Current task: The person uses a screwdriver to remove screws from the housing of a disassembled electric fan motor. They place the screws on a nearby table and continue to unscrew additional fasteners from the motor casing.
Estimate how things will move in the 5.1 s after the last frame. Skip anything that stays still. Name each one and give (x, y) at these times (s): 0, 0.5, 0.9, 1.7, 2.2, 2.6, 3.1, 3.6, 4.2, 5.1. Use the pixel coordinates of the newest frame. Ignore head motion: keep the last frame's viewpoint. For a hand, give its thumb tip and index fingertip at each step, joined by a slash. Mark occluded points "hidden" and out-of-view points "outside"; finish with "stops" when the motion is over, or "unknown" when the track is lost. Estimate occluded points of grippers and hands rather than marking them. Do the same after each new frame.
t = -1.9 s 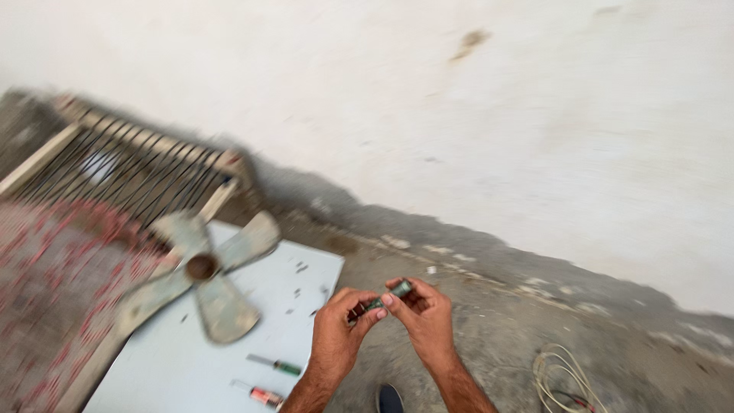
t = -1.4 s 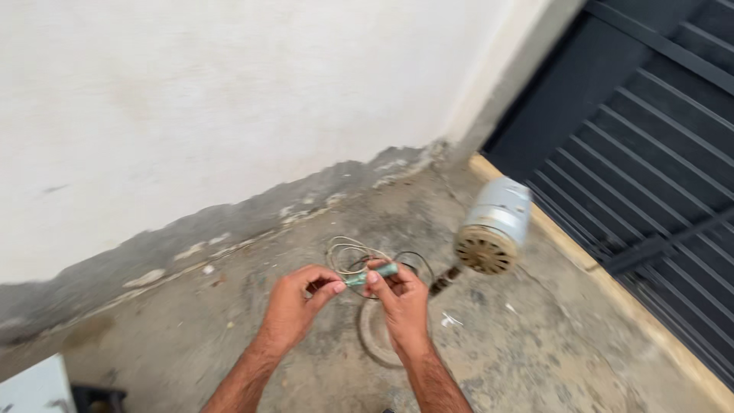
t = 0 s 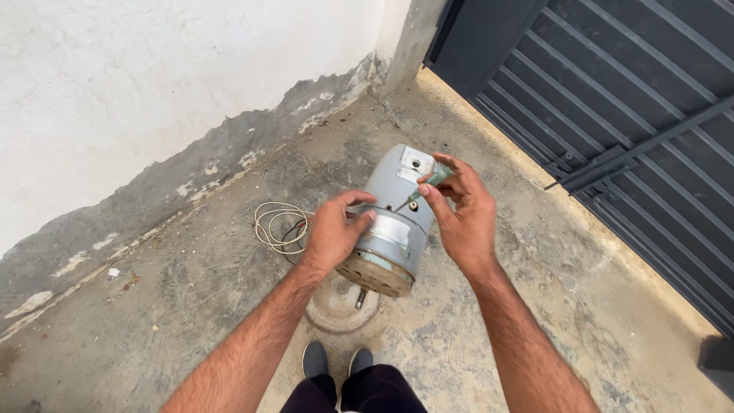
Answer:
translucent teal tester screwdriver: (422, 189) (440, 183) (435, 182) (405, 231) (386, 231) (389, 230) (390, 226) (390, 209) (389, 210) (399, 197)
grey pedestal fan motor housing: (392, 220) (383, 218) (390, 223) (407, 205) (410, 209) (398, 213) stops
left hand: (373, 218)/(372, 201) (380, 198)/(386, 177) (372, 179)/(397, 153) (364, 184)/(441, 188) (372, 212)/(435, 179) (375, 216)/(414, 178) (387, 211)/(431, 187) (394, 206)/(439, 193) (394, 204)/(439, 198) (397, 204)/(442, 199)
right hand: (424, 190)/(437, 158) (437, 178)/(452, 175) (438, 178)/(454, 185) (404, 237)/(412, 236) (387, 237)/(389, 241) (389, 227)/(395, 236) (386, 221)/(393, 231) (386, 204)/(393, 217) (389, 204)/(394, 217) (402, 192)/(405, 202)

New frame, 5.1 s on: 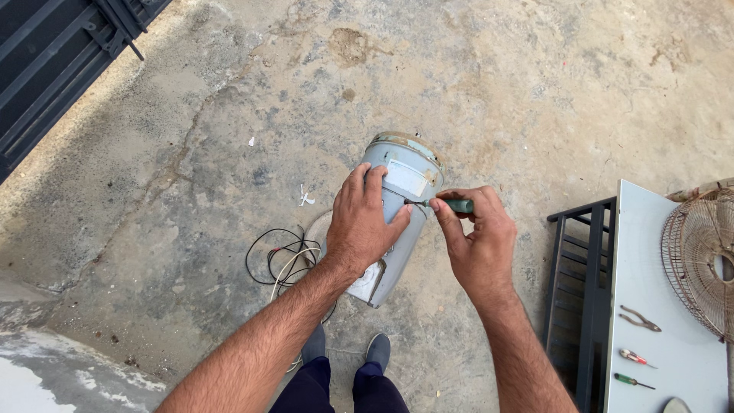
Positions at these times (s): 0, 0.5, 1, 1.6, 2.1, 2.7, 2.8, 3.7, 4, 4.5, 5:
translucent teal tester screwdriver: (443, 205) (445, 200) (442, 196) (439, 195) (439, 194) (439, 195) (436, 194) (439, 193) stops
left hand: (405, 213)/(377, 167) (405, 214)/(378, 170) (398, 217)/(379, 172) (397, 214)/(378, 171) (395, 213)/(377, 171) (397, 213)/(379, 171) (396, 214)/(379, 171) (394, 211)/(377, 169) (393, 209)/(376, 168) (386, 204)/(371, 169) (383, 199)/(370, 171)
right hand: (435, 204)/(443, 197) (438, 203)/(447, 178) (440, 193)/(456, 167) (439, 193)/(453, 170) (448, 195)/(460, 174) (441, 193)/(453, 175) (442, 191)/(455, 172) (445, 191)/(457, 174) stops

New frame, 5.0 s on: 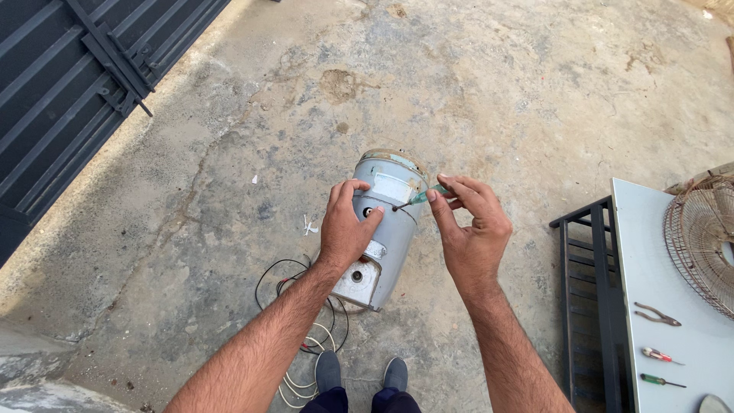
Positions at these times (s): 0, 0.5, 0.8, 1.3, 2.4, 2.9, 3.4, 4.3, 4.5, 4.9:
translucent teal tester screwdriver: (425, 196) (424, 194) (424, 191) (425, 191) (423, 193) (424, 193) (420, 194) (421, 195) (423, 192) (447, 212)
left hand: (379, 213)/(365, 188) (377, 210)/(363, 189) (376, 204)/(363, 190) (335, 194)/(343, 180) (382, 217)/(378, 197) (379, 214)/(376, 198) stops
right hand: (433, 194)/(440, 179) (434, 194)/(441, 178) (438, 188)/(445, 173) (439, 189)/(446, 172) (430, 193)/(438, 174) (437, 191)/(449, 177) (431, 192)/(439, 180) (430, 192)/(437, 176) (430, 195)/(442, 177) (423, 205)/(426, 196)

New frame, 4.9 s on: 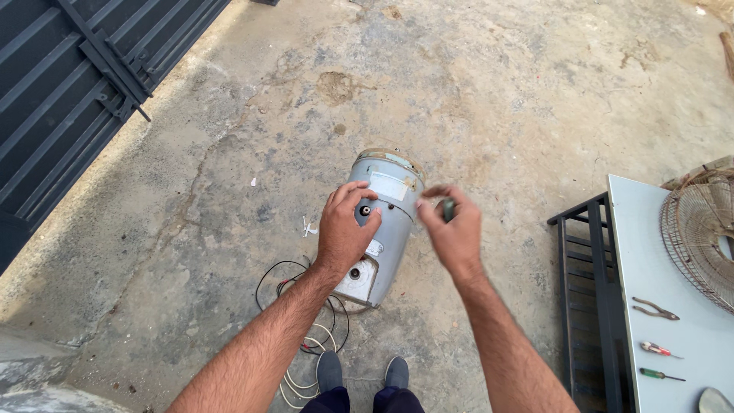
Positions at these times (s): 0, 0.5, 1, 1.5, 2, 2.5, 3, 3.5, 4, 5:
translucent teal tester screwdriver: (445, 211) (414, 218) (416, 219) (419, 221) (419, 219) (414, 221) (418, 219) (428, 228) (493, 276) outside
grey pedestal fan motor housing: (375, 226) (375, 225) (375, 225) (374, 226) (374, 226) (374, 226) (374, 225) (371, 227) (364, 244) hidden
small dark screw: (391, 206) (390, 205) (390, 205) (391, 207) (389, 207) (389, 207) (389, 205) (404, 200) (474, 240) outside
right hand: (421, 205)/(424, 195) (391, 210)/(395, 205) (391, 211)/(398, 209) (392, 215)/(399, 207) (389, 213)/(399, 207) (390, 212)/(392, 204) (389, 211)/(395, 206) (407, 204)/(405, 200) (482, 244)/(474, 239) outside

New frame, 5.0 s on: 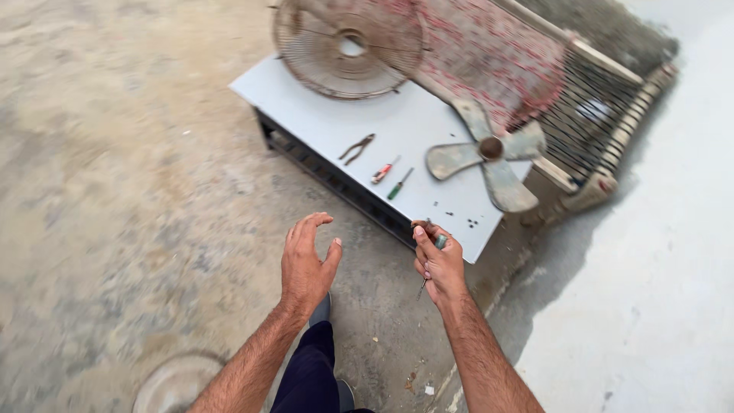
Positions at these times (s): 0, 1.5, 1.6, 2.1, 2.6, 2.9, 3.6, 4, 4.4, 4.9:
translucent teal tester screwdriver: (436, 251) (439, 180) (445, 182) (455, 147) (329, 180) (203, 282) outside outside outside outside
small dark screw: (414, 224) (430, 175) (430, 175) hidden hidden hidden hidden hidden hidden hidden
left hand: (335, 243)/(328, 220) (397, 143)/(391, 132) (395, 142)/(390, 131) (375, 127)/(365, 112) (247, 247)/(211, 245) outside outside outside outside outside
right hand: (418, 229)/(413, 227) (432, 176)/(435, 176) (437, 176)/(439, 176) (465, 123)/(438, 136) (315, 156)/(305, 173) (171, 256)/(196, 275) outside outside outside outside

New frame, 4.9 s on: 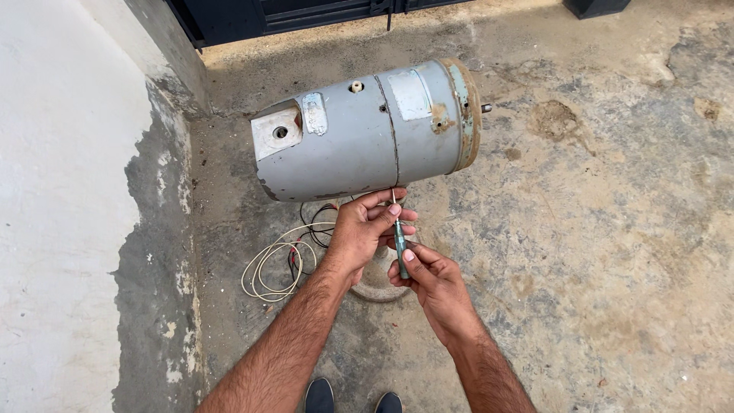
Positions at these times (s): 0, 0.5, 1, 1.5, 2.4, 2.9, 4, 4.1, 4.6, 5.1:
translucent teal tester screwdriver: (399, 237) (400, 239) (398, 241) (398, 241) (399, 236) (398, 244) outside outside outside outside
left hand: (398, 206)/(404, 193) (398, 207)/(405, 195) (396, 208)/(405, 201) (398, 210)/(405, 200) (396, 209)/(404, 197) (395, 216)/(402, 205) outside outside outside outside
right hand: (409, 251)/(391, 249) (403, 256)/(388, 255) (407, 251)/(386, 263) (407, 249)/(385, 263) (402, 247)/(387, 265) (408, 250)/(388, 267) outside outside outside outside

